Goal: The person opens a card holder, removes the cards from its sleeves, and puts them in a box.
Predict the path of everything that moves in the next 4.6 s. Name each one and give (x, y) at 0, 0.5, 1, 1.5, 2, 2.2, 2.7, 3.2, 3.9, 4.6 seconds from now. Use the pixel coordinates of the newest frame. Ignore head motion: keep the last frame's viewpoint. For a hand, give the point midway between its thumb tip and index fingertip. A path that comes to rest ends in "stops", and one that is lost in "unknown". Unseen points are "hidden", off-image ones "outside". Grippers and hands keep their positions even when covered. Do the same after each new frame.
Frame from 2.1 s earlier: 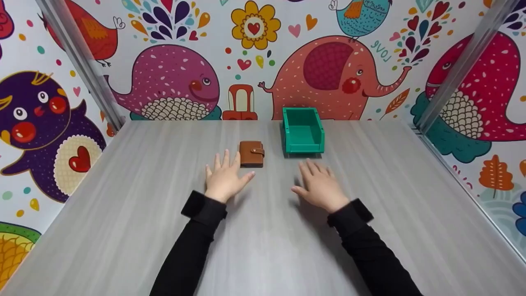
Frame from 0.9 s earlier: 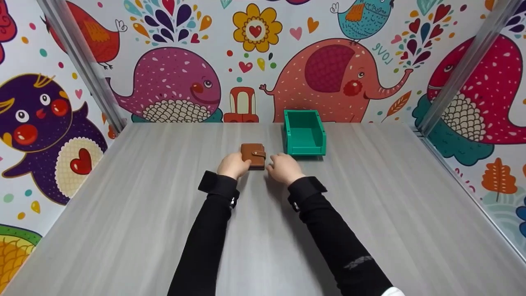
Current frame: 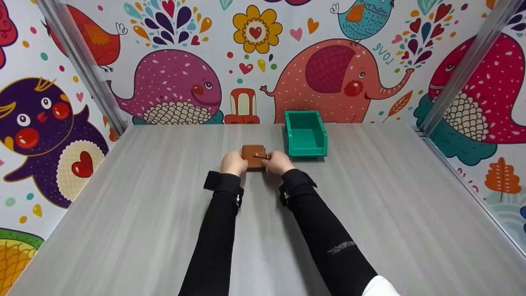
brown leather card holder: (254, 157) (254, 157) (253, 158) (254, 158) (254, 160) (255, 161) (256, 164) (268, 168) (283, 180) (288, 192)
left hand: (245, 166) (243, 167) (242, 168) (242, 169) (245, 170) (244, 169) (245, 171) (256, 177) (270, 191) (275, 202)
right hand: (265, 167) (266, 167) (266, 164) (265, 165) (266, 166) (267, 167) (268, 170) (281, 173) (297, 186) (301, 199)

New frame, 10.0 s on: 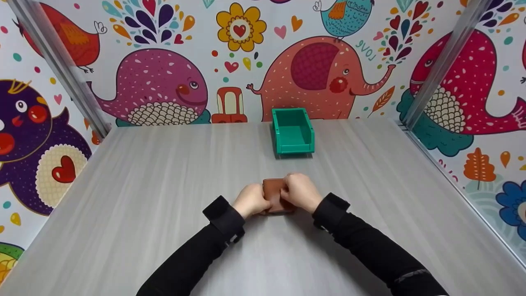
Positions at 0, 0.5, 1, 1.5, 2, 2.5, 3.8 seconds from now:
left hand: (265, 207) (265, 207) (266, 207) (267, 208) (268, 208) (267, 207) (291, 208)
right hand: (287, 195) (287, 194) (285, 191) (298, 190) (303, 196) stops

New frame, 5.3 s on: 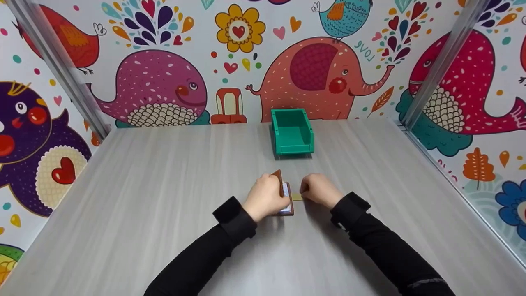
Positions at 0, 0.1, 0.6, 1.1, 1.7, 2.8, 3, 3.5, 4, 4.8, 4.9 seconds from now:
brown leather card holder: (281, 197) (281, 196) (275, 198) (271, 197) (267, 198) (264, 200) stops
left hand: (282, 199) (279, 198) (260, 199) (250, 199) (241, 196) (233, 210) stops
right hand: (303, 197) (303, 197) (303, 197) (304, 197) (304, 197) (304, 197) (304, 197) (304, 197) (302, 197) (295, 191) (293, 190)

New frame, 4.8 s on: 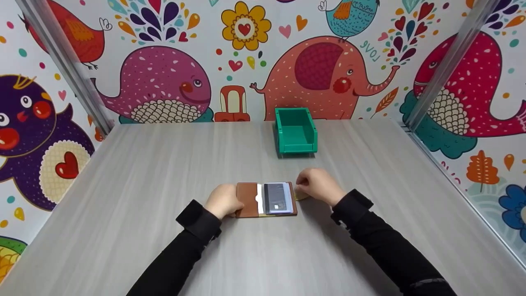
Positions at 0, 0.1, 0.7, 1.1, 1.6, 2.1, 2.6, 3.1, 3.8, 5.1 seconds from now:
left hand: (238, 207) (238, 207) (238, 207) (237, 208) (237, 208) (238, 197) (261, 190) (259, 196) (261, 200) (265, 200)
right hand: (298, 190) (295, 190) (283, 198) stops

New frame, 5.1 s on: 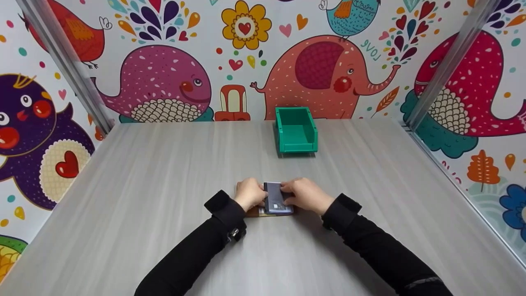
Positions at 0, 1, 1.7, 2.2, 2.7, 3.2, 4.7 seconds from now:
black chip card: (275, 197) (273, 197) (269, 197) (264, 197) (258, 196) (257, 197) (267, 188)
left hand: (265, 200) (263, 198) (260, 198) (255, 198) (250, 197) (249, 198) (259, 192)
right hand: (282, 200) (282, 200) (281, 201) (282, 200) (282, 200) (282, 200) (282, 185)

